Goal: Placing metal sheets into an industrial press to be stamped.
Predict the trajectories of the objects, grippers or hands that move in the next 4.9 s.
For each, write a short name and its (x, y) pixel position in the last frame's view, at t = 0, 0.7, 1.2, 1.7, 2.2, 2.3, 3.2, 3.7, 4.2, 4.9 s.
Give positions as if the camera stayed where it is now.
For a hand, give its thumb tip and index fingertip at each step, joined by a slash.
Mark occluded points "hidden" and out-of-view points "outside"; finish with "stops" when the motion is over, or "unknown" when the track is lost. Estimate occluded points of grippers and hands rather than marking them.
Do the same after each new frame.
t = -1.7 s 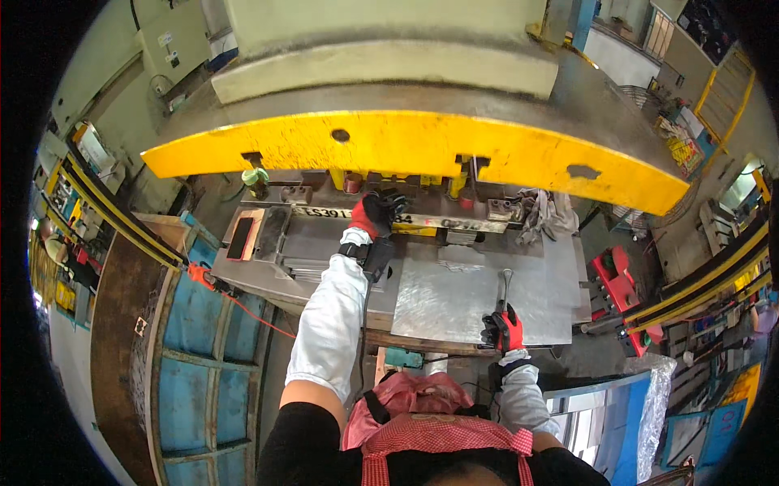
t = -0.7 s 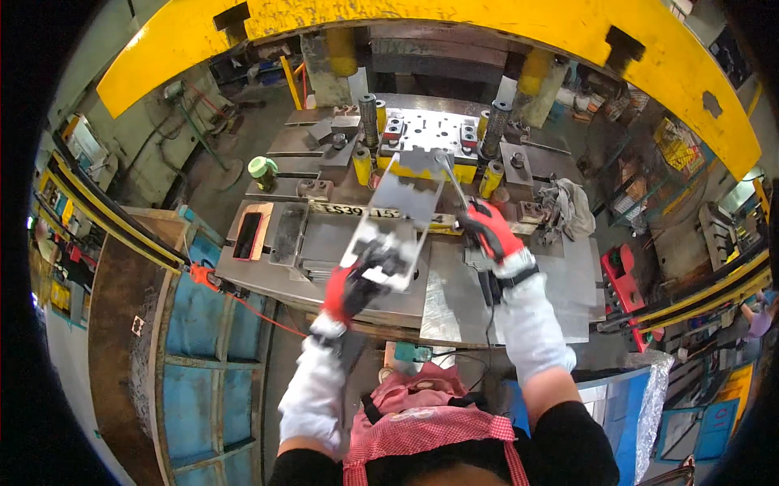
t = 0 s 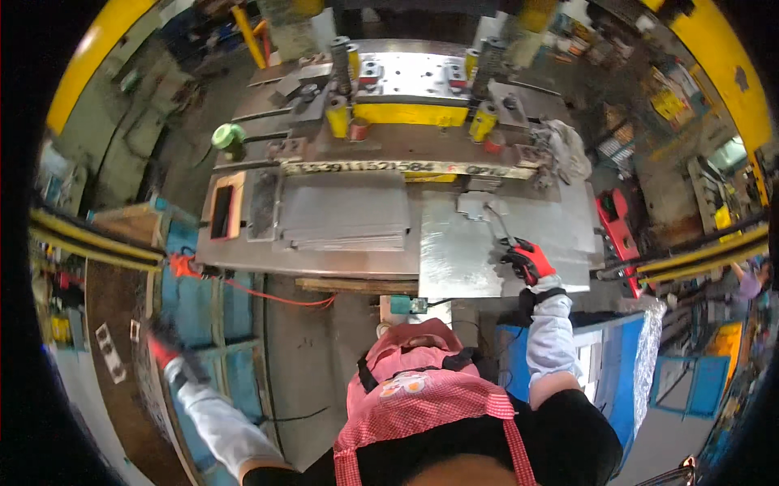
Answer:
metal pickup wand tool: (504, 231) (420, 178) (468, 245) (457, 186) (474, 180) (485, 188) (529, 255) (531, 255) (535, 255) (526, 197)
rectangular metal sheet: (344, 204) (344, 191) (377, 174) (420, 111) (411, 106) (412, 105) (398, 104) (408, 102) stops
left hand: (151, 326)/(155, 315) (347, 231)/(367, 221) (364, 202)/(365, 186) (394, 125)/(396, 129) (404, 138)/(419, 137) (404, 137)/(419, 136) (384, 133)/(398, 134) (391, 133)/(405, 135) (428, 153)/(414, 147) (390, 135)/(406, 134)
right hand: (514, 252)/(509, 247) (446, 206)/(451, 201) (491, 283)/(477, 259) (466, 221)/(458, 209) (489, 218)/(482, 211) (496, 223)/(486, 211) (526, 270)/(524, 260) (528, 270)/(527, 260) (531, 270)/(533, 264) (523, 241)/(527, 216)

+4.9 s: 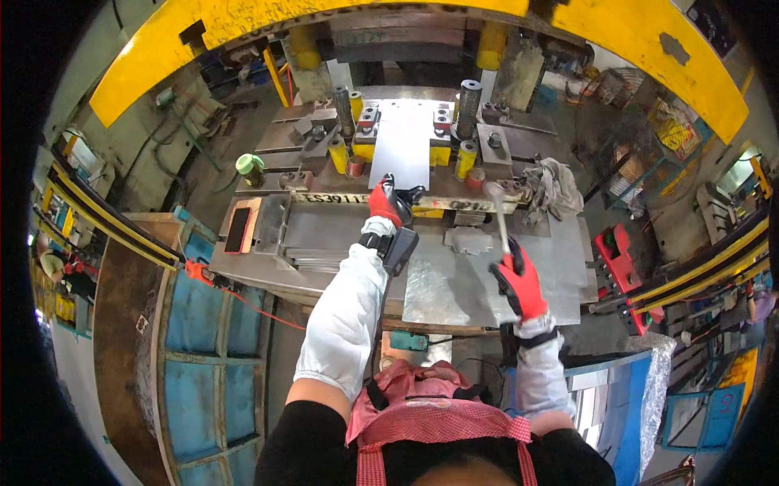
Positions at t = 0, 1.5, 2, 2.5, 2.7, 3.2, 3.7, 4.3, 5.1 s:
metal pickup wand tool: (503, 227) (517, 284) (521, 286) (521, 285) (523, 285) (522, 286) (520, 285) (521, 285) (431, 128)
rectangular metal sheet: (403, 146) (409, 133) (403, 130) (403, 130) (403, 130) (403, 130) (403, 130) (403, 130) (408, 135)
left hand: (384, 172)/(399, 172) (392, 162)/(399, 163) (341, 301)/(332, 281) (340, 299)/(334, 283) (341, 298)/(334, 279) (338, 296)/(334, 276) (338, 297)/(332, 276) (339, 298)/(334, 277) (400, 162)/(417, 162)
right hand: (499, 268)/(505, 245) (507, 304)/(507, 296) (515, 301)/(515, 300) (515, 300)/(515, 298) (516, 300)/(515, 297) (515, 300)/(515, 295) (516, 298)/(515, 297) (525, 294)/(513, 298) (440, 157)/(438, 155)

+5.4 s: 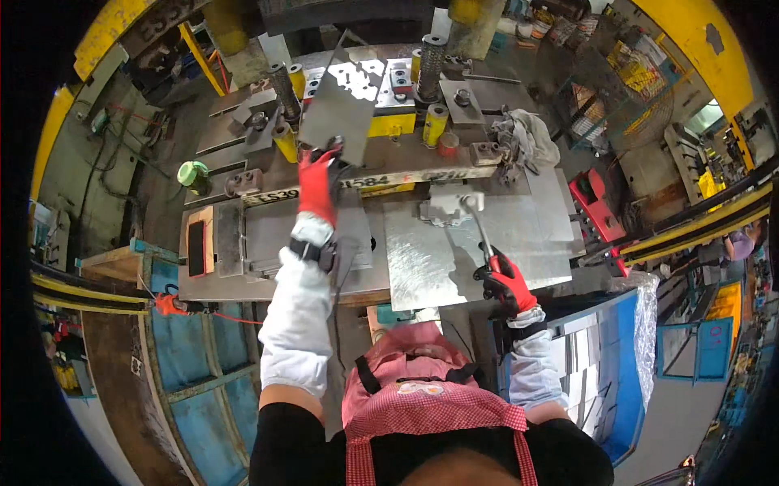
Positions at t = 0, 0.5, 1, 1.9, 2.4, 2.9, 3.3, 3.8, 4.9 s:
metal pickup wand tool: (483, 236) (448, 234) (435, 218) (440, 135) (498, 243) (500, 242) (497, 242) (499, 242) (395, 137)
rectangular metal sheet: (343, 102) (342, 250) (392, 209) (358, 119) (351, 116) (356, 113) (349, 117) hidden (347, 154)
left hand: (326, 147)/(332, 142) (296, 197)/(303, 191) (322, 136)/(334, 125) (340, 166)/(360, 159) (346, 160)/(355, 157) (360, 159)/(355, 153) (330, 159)/(348, 151) (368, 169)/(363, 161) (343, 214)/(346, 209)
right hand: (487, 272)/(485, 250) (472, 290)/(470, 244) (458, 271)/(445, 232) (436, 168)/(439, 143) (496, 264)/(497, 249) (496, 264)/(497, 252) (493, 266)/(496, 246) (495, 265)/(498, 245) (409, 167)/(404, 157)

